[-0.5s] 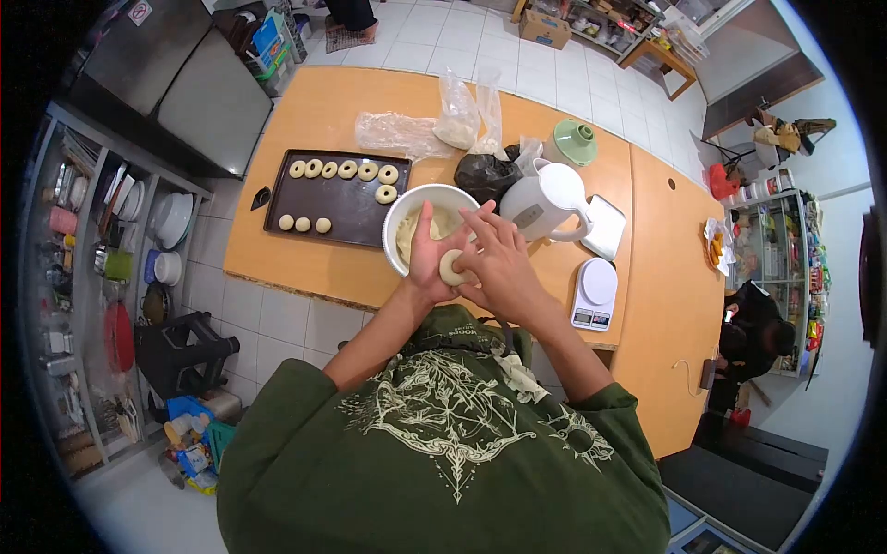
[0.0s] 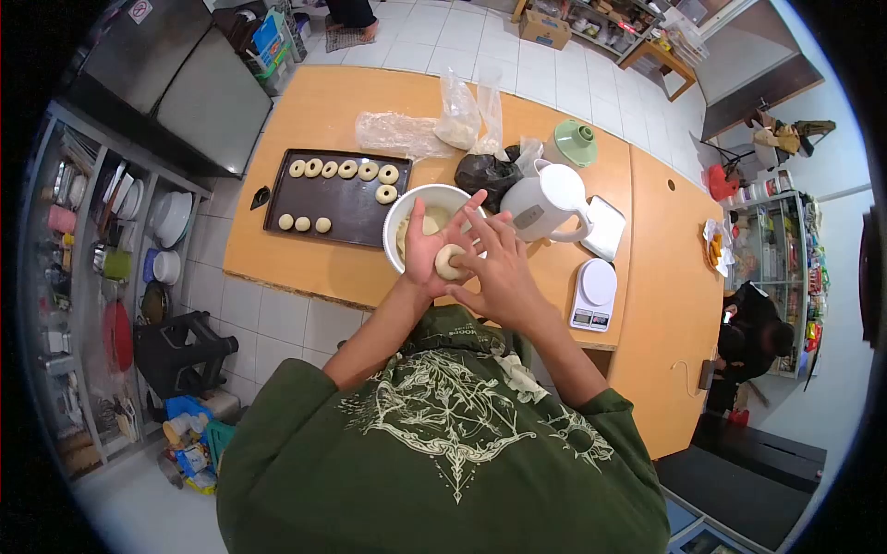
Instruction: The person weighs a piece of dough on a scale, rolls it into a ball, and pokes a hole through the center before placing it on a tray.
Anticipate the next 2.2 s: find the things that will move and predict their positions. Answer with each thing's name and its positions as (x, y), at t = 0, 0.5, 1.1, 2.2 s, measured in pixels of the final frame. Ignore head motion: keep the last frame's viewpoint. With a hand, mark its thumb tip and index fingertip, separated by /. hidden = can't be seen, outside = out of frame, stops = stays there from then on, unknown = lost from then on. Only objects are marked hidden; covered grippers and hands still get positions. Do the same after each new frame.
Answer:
left hand: (416, 194)/(486, 190) (415, 194)/(488, 190) (408, 199)/(484, 189) (416, 195)/(474, 206)
right hand: (455, 286)/(460, 266) (453, 281)/(458, 262) (447, 287)/(454, 262) (450, 248)/(456, 235)

